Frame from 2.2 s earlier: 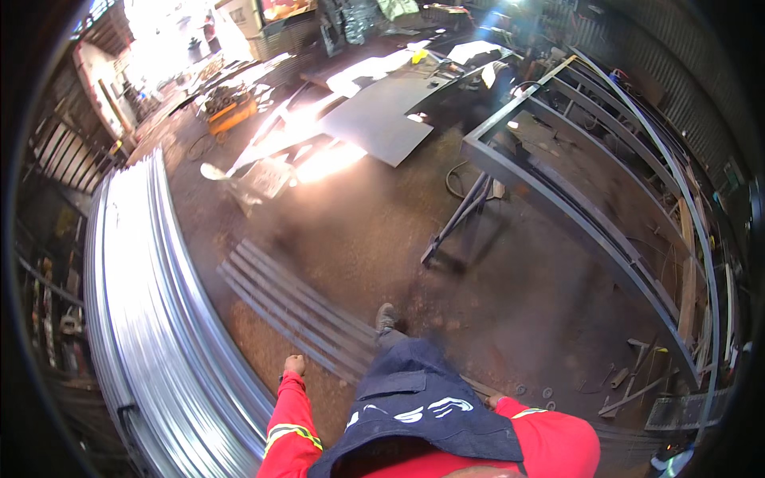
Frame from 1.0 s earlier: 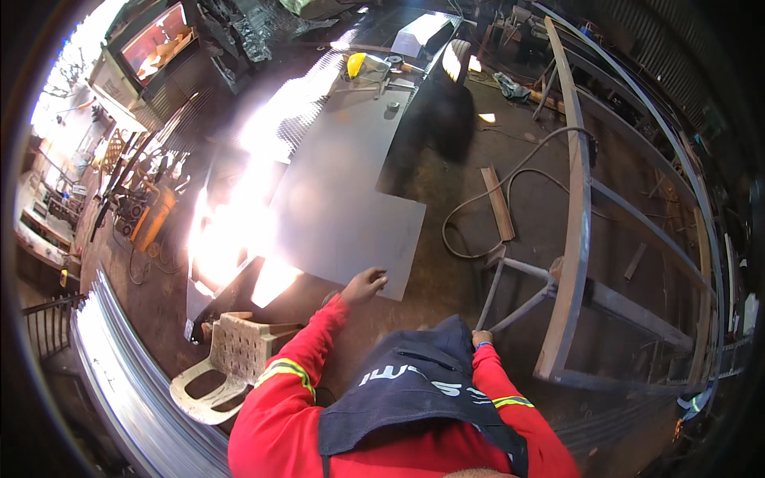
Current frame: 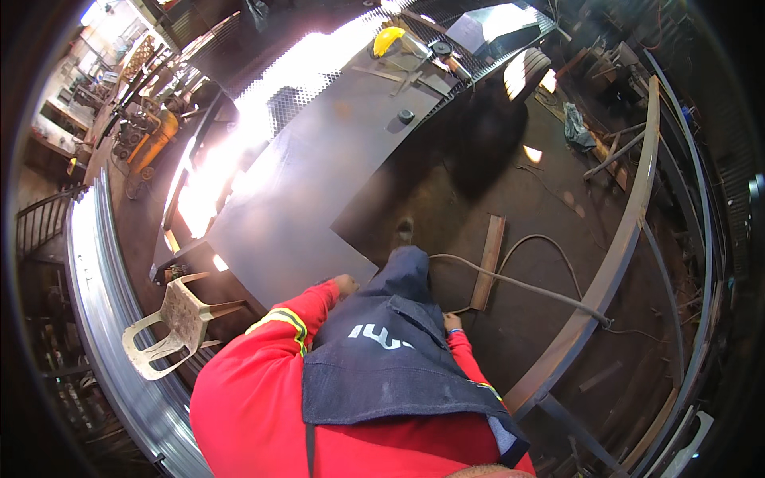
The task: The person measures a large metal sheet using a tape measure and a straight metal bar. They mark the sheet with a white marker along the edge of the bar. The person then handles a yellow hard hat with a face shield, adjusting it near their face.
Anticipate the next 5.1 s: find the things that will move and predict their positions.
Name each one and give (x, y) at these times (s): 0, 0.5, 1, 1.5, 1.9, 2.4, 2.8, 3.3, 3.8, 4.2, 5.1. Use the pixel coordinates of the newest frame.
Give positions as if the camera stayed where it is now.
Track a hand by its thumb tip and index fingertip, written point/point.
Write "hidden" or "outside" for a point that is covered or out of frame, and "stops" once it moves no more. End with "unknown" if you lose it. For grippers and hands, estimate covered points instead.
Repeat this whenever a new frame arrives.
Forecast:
yellow hard hat with face shield: (393, 44) (393, 44) (393, 44) (393, 44) (393, 44) (393, 44) (393, 44) (393, 44) (393, 44) (402, 49) (382, 6)
small T-shaped hammer: (409, 81) (409, 81) (409, 81) (409, 81) (409, 81) (409, 81) (409, 81) (427, 79) (472, 57) stops
orange angle grinder: (449, 59) (449, 59) (449, 59) (449, 59) (449, 59) (449, 59) (449, 59) (449, 59) (449, 59) (449, 59) (465, 73)
left hand: (358, 286)/(351, 292) (402, 191)/(395, 200) (358, 191)/(357, 188) (410, 167)/(400, 169) (511, 122)/(503, 131) (389, 212)/(391, 217) (413, 176)/(401, 180) (421, 124)/(400, 127) (396, 70)/(394, 84) (383, 67)/(396, 74) (418, 55)/(411, 50)
right hand: (439, 313)/(440, 315) (480, 297)/(484, 297) (482, 238)/(481, 243) (529, 193)/(529, 205) (549, 187)/(550, 195) (509, 128)/(513, 136) (463, 118)/(469, 121) (438, 104)/(443, 99) (483, 82)/(487, 84) (474, 71)/(478, 69) (473, 84)/(476, 77)

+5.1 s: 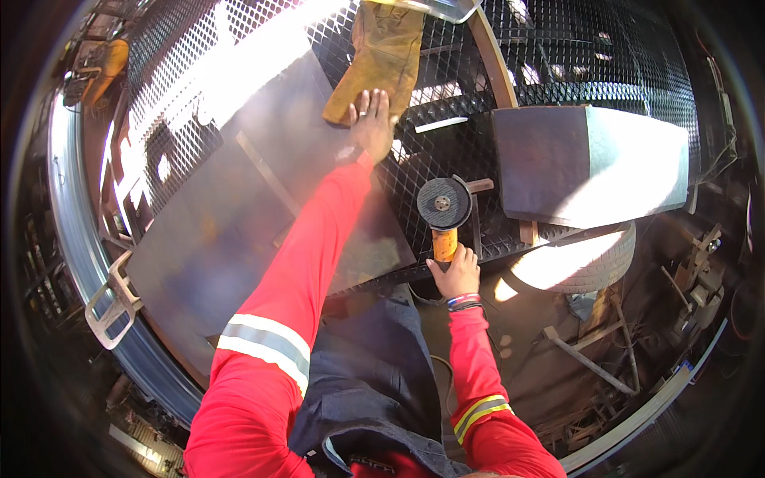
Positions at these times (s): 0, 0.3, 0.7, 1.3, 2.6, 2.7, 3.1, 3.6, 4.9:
tape measure with green blade: hidden hidden hidden hidden (307, 330) (311, 322) (299, 314) (234, 295) (161, 236)
white marker stick: (441, 124) (441, 124) (435, 130) (407, 248) (288, 337) (291, 320) (267, 340) (227, 313) hidden
left hand: (392, 116)/(385, 93) (309, 122)/(301, 113) (294, 251)/(283, 236) (304, 294)/(274, 279) (289, 327)/(298, 322) (285, 329)/(295, 324) (285, 328)/(291, 328) (234, 332)/(239, 330) (192, 283)/(189, 294)
right hand: (438, 260)/(459, 247) (478, 158)/(474, 150) (455, 127)/(455, 121) (408, 252)/(412, 251) (297, 344)/(292, 327) (303, 330)/(302, 317) (291, 347)/(277, 326) (231, 318)/(230, 303) (162, 248)/(152, 238)

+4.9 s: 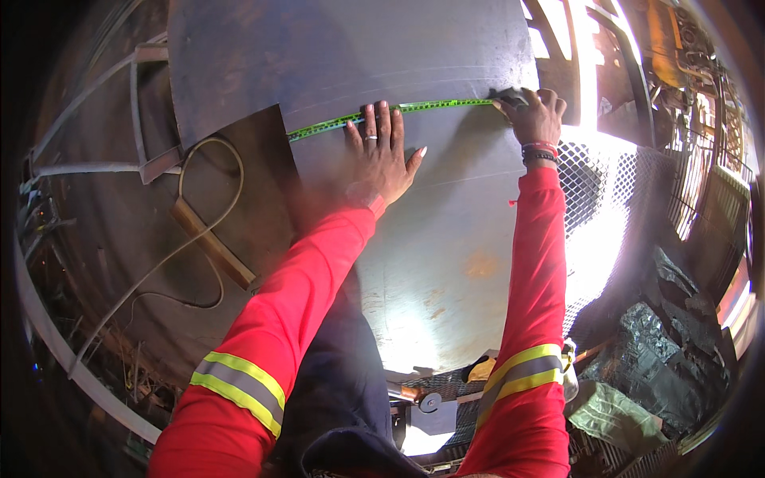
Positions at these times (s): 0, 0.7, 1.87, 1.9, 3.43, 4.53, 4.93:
tape measure with green blade: (512, 100) (518, 112) hidden hidden hidden (501, 110) (494, 199)
white marker stick: hidden (435, 81) (432, 83) (432, 83) (444, 81) (512, 113) (499, 200)
right hand: (501, 103)/(525, 95) (418, 81)/(423, 87) (421, 84)/(426, 86) (419, 85)/(424, 87) (429, 85)/(436, 85) (495, 118)/(507, 96) (488, 195)/(498, 188)

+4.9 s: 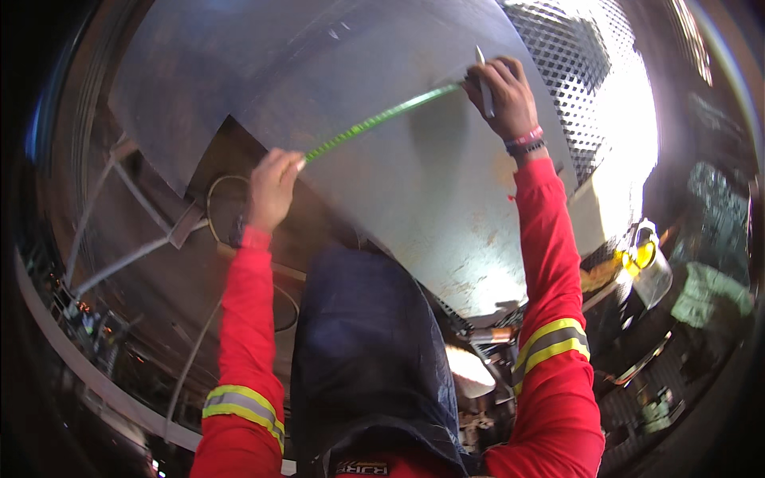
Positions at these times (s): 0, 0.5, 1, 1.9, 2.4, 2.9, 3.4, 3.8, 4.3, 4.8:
tape measure with green blade: (476, 84) (543, 211) (525, 174) (550, 149) (541, 164) (543, 169) (551, 172) hidden hidden hidden
white marker stick: (484, 84) (548, 211) (531, 174) (558, 147) (542, 169) (549, 183) (493, 184) (486, 186) (485, 189) (498, 178)
left hand: (301, 164)/(298, 160) (396, 267)/(394, 267) (393, 244)/(388, 244) (481, 226)/(459, 204) (481, 229)/(465, 205) stops
right hand: (470, 84)/(475, 72) (538, 208)/(544, 202) (520, 174)/(523, 167) (543, 148)/(555, 134) (536, 168)/(534, 157) (536, 175)/(536, 163) (483, 192)/(483, 187) (479, 196)/(480, 189) (479, 193)/(478, 189) (489, 188)/(490, 183)

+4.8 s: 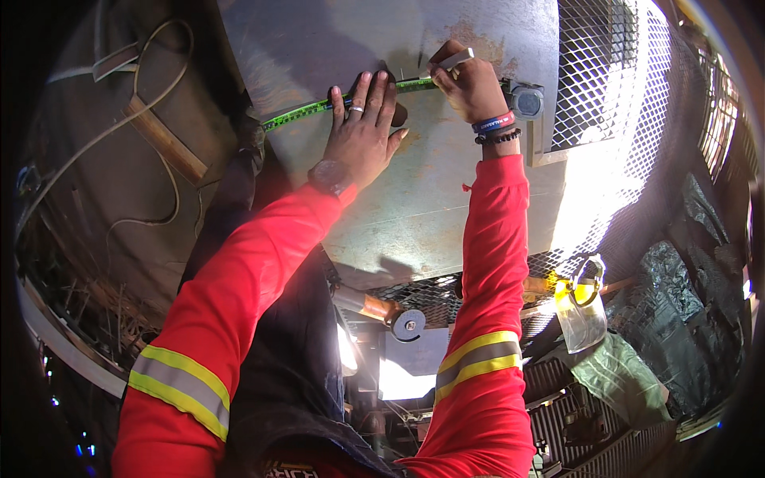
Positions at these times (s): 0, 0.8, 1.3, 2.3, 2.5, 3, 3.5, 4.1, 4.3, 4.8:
tape measure with green blade: hidden (519, 84) (491, 106) (529, 248) stops
white marker stick: (452, 61) (524, 89) (502, 90) hidden hidden (277, 376) (347, 383) (373, 398) (373, 390) hidden
small angled metal plate: (412, 366) (412, 366) (412, 366) (412, 366) (412, 366) (412, 366) (412, 366) (405, 384) (403, 376) (415, 377)
right hand: (433, 69)/(438, 64) (496, 81)/(511, 65) (472, 120)/(488, 104) (371, 353)/(369, 347) (335, 342)/(339, 339) (292, 378)/(286, 371) (359, 387)/(357, 379) (386, 397)/(386, 390) (386, 388)/(387, 382) (363, 342)/(361, 341)

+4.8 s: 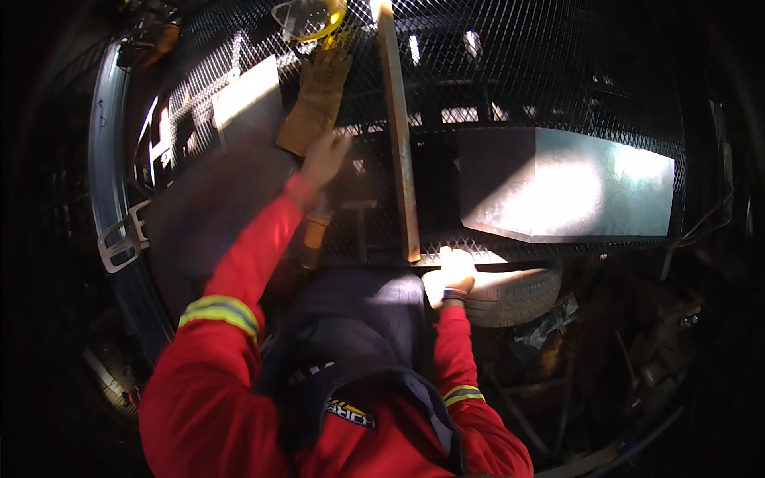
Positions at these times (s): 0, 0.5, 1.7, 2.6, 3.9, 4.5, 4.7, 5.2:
orange angle grinder: (316, 227) (316, 227) (441, 146) (447, 163) stops
long straight metal bar: (397, 119) (394, 120) (398, 109) (409, 124) (396, 61) (378, 102) (413, 79) (251, 177)
left hand: (352, 139)/(350, 140) (285, 327)/(282, 326) (453, 171)/(431, 151) (427, 230)/(410, 221) (347, 238)/(350, 242) (478, 147)/(468, 146) (507, 183)/(496, 172) (272, 200)/(292, 194)
right hand: (455, 255)/(458, 258) (412, 242)/(436, 239) (426, 245)/(433, 236) (449, 267)/(449, 264) (404, 256)/(413, 252) (484, 423)/(502, 411) (505, 402)/(523, 388) (524, 362)/(537, 344)

